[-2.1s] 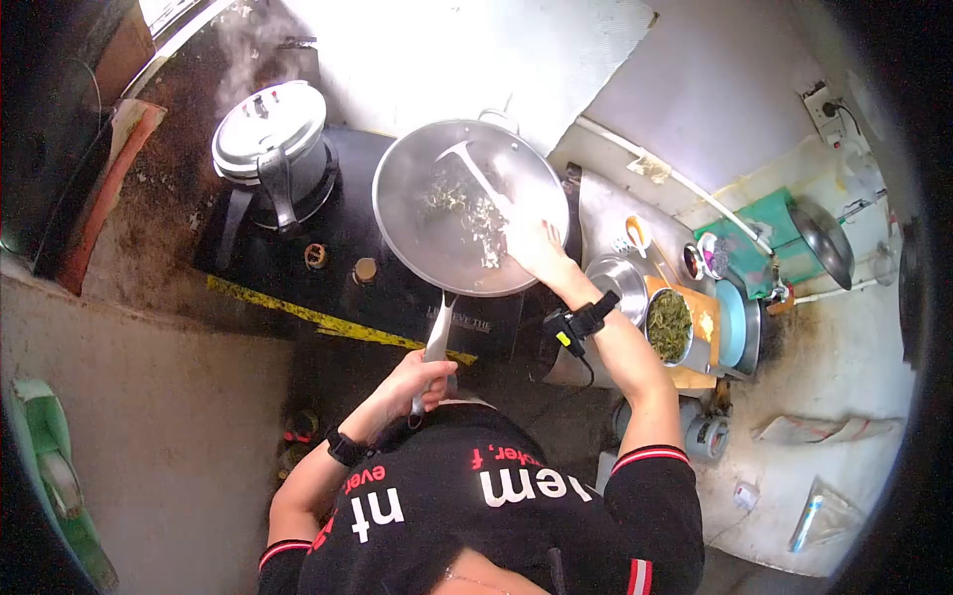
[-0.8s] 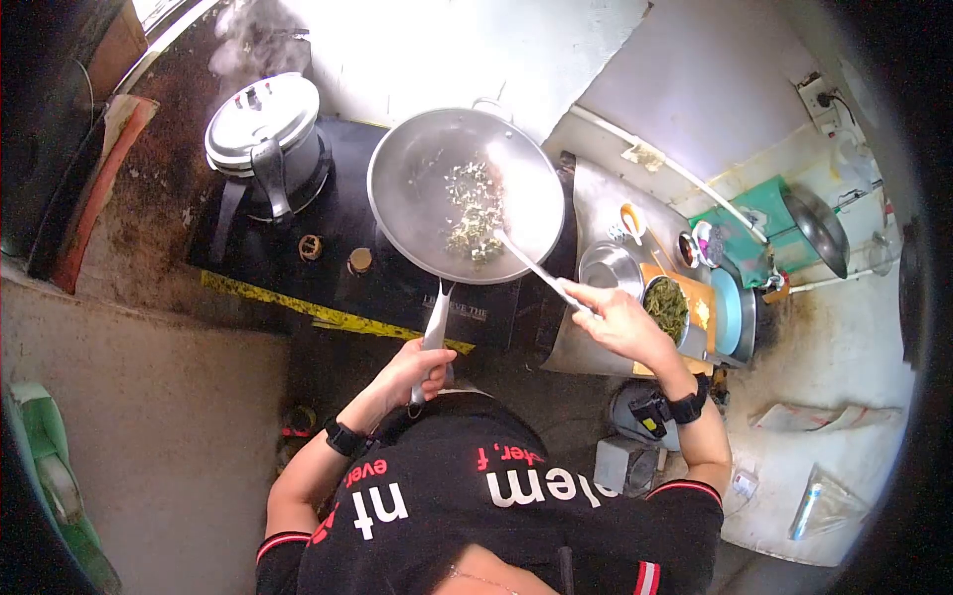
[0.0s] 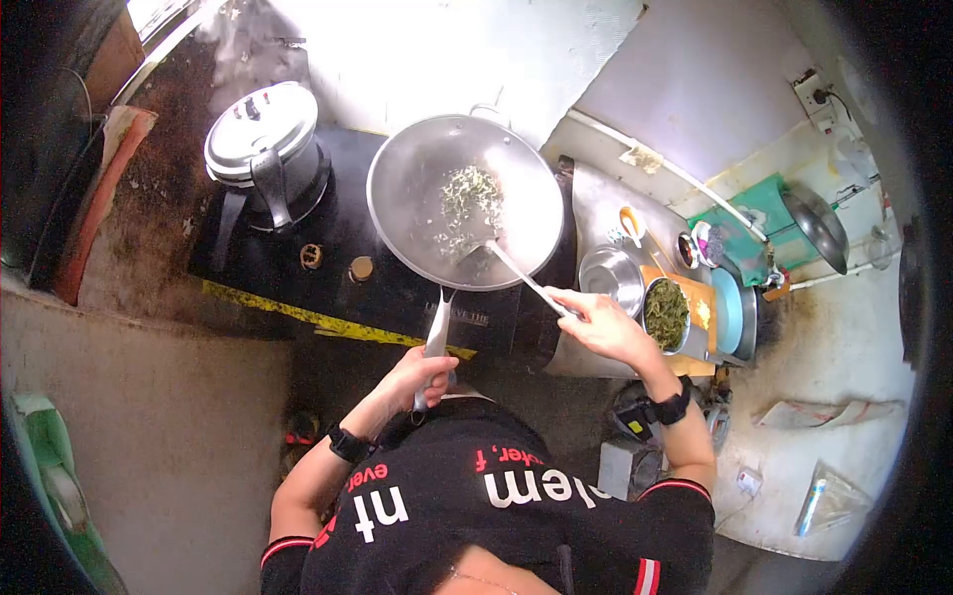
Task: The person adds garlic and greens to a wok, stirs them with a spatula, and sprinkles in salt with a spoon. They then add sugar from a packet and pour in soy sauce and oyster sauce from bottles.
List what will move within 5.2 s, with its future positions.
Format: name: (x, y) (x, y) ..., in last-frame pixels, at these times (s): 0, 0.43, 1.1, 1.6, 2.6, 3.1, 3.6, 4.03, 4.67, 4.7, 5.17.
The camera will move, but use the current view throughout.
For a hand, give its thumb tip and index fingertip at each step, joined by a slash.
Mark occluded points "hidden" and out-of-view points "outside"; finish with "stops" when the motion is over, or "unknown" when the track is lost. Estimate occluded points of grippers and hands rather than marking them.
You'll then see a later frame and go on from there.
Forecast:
long metal spatula: (518, 272) (495, 211) (469, 199) (533, 245) (511, 201) (511, 212) (509, 262) (463, 184) (486, 240) (483, 229) (526, 230)
right hand: (561, 316)/(546, 283) (519, 252)/(516, 235) (500, 251)/(488, 227) (582, 286)/(567, 263) (531, 248)/(528, 229) (536, 264)/(533, 243) (551, 305)/(539, 274) (485, 227)/(480, 213) (519, 288)/(508, 260) (515, 276)/(505, 249) (551, 280)/(544, 257)

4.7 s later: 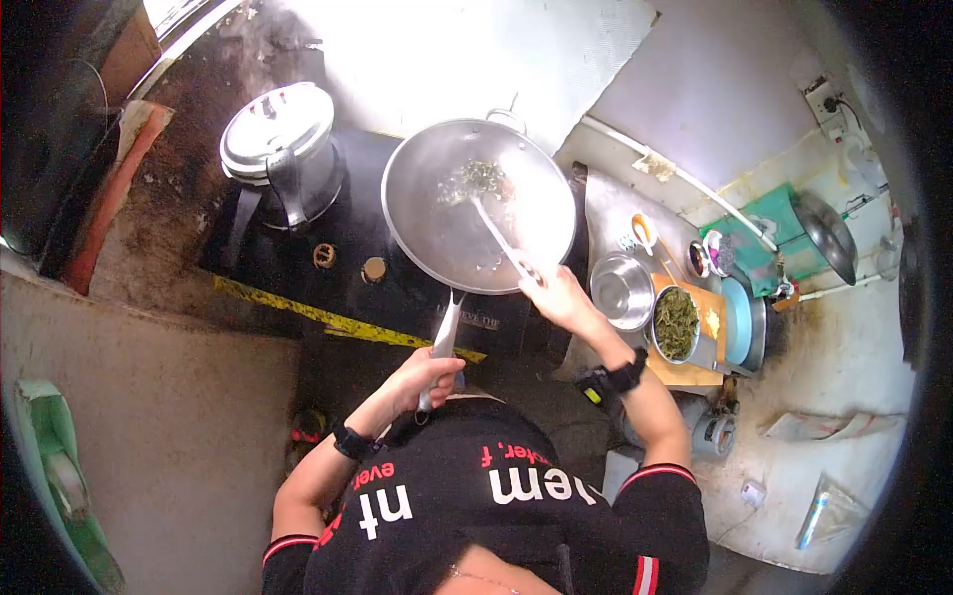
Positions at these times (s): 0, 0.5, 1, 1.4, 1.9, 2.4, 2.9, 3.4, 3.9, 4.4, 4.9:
long metal spatula: (496, 234) (538, 235) (535, 212) (533, 275) (480, 216) (519, 205) (555, 281) (496, 189) (529, 226) (528, 250) (498, 189)
left hand: (463, 362)/(448, 366) (461, 363)/(449, 368) (461, 364)/(445, 370) (461, 363)/(447, 369) (461, 363)/(446, 371) (461, 363)/(446, 372) (461, 363)/(446, 370) (460, 362)/(444, 371) (460, 362)/(444, 372) (460, 362)/(444, 369) (433, 326)/(441, 352)
right hand: (526, 281)/(518, 253) (562, 285)/(556, 262) (552, 256)/(551, 234) (572, 320)/(557, 288) (509, 262)/(503, 238) (536, 249)/(537, 233) (595, 324)/(578, 293) (509, 237)/(512, 208) (554, 275)/(550, 248) (569, 305)/(556, 274) (518, 243)/(515, 219)

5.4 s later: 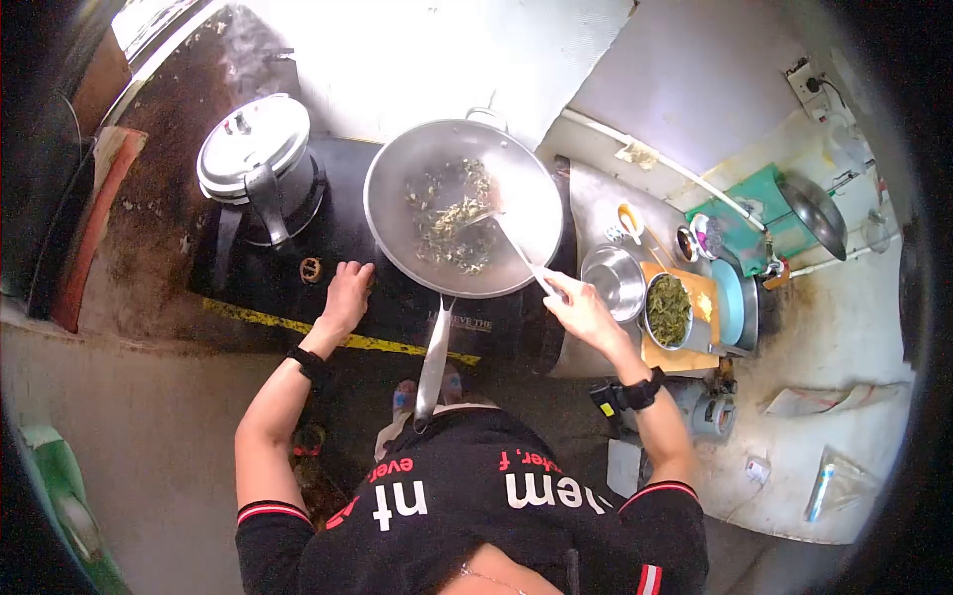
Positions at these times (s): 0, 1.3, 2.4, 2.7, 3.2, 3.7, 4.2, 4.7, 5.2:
long metal spatula: (515, 244) (487, 188) (478, 228) (538, 275) (466, 223) (494, 191) (539, 273) (463, 177) (512, 256)
left hand: (365, 288)/(370, 267) (452, 352)/(444, 370) stops
right hand: (554, 303)/(544, 271) (516, 236)/(510, 215) (513, 273)/(502, 246) (587, 321)/(566, 291) (500, 266)/(492, 240) (509, 236)/(506, 222) (588, 310)/(563, 284) (487, 231)/(483, 202) (557, 300)/(545, 275)

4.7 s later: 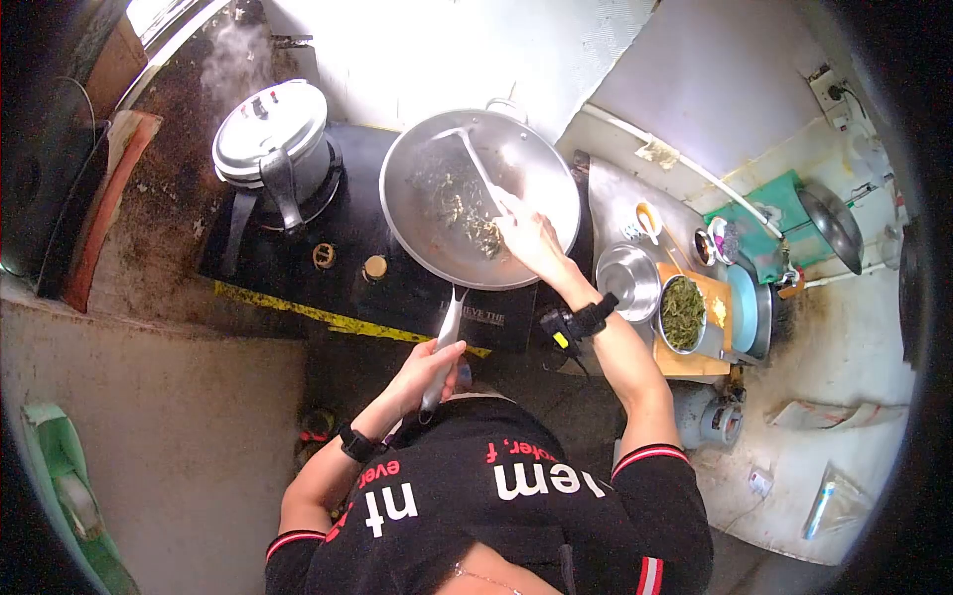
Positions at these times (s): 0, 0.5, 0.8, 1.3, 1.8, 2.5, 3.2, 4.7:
long metal spatula: (481, 168) (528, 251) (494, 169) (535, 252) (521, 234) (537, 249) (525, 271) hidden
steel wok with long handle: (479, 198) (479, 199) (481, 199) (478, 199) (476, 197) (477, 195) (509, 192) hidden
left hand: (461, 344)/(455, 360) (462, 343)/(454, 360) (462, 344)/(454, 359) (462, 344)/(455, 360) (461, 345)/(455, 361) (461, 346)/(454, 360) (459, 344)/(450, 361) (517, 364)/(509, 365)
right hand: (504, 224)/(500, 194) (571, 297)/(560, 271) (506, 222)/(503, 210) (573, 295)/(560, 269) (552, 289)/(547, 260) (571, 303)/(562, 269) (593, 304)/(571, 279) outside

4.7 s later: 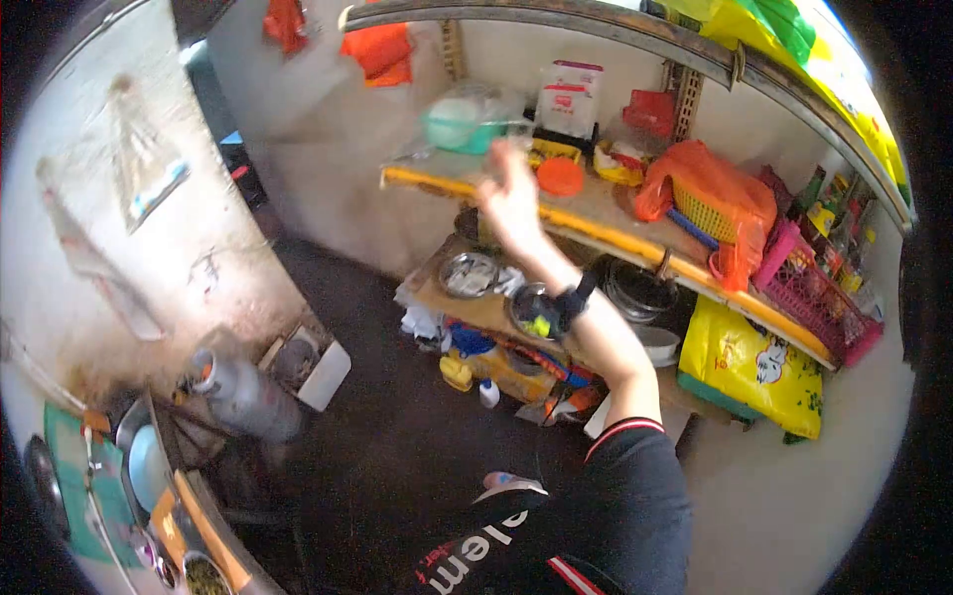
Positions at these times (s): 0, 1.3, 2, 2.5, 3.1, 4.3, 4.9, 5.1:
white and red seasoning packet: (564, 110) (260, 566) hidden hidden hidden hidden hidden hidden
left hand: (381, 549)/(390, 549) (319, 557)/(280, 540) outside outside outside outside outside outside
right hand: (491, 182)/(501, 146) (253, 519)/(254, 521) outside outside outside outside outside outside

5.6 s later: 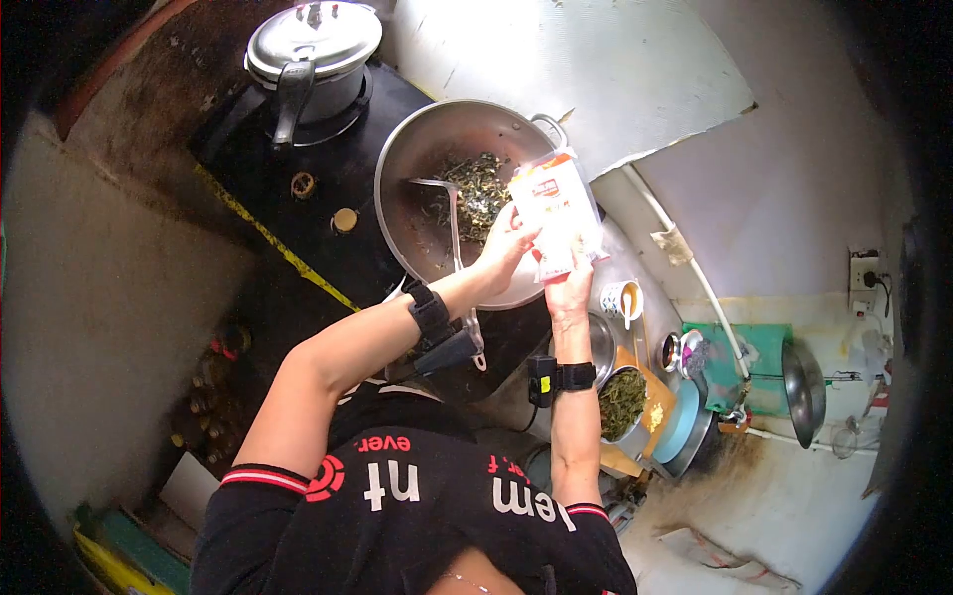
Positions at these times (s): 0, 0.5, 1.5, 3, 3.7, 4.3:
long metal spatula: (454, 244) (454, 244) (454, 244) (454, 244) (454, 244) (472, 188)
white and red seasoning packet: (557, 211) (614, 270) outside hidden hidden hidden
left hand: (540, 229)/(534, 200) (594, 296)/(595, 271) (445, 514)/(443, 512) (338, 431)/(341, 426) (299, 360)/(304, 362) (327, 334)/(352, 347)
right hand: (579, 237)/(568, 221) (604, 315)/(590, 266) outside outside (502, 370)/(496, 342) (472, 270)/(481, 259)

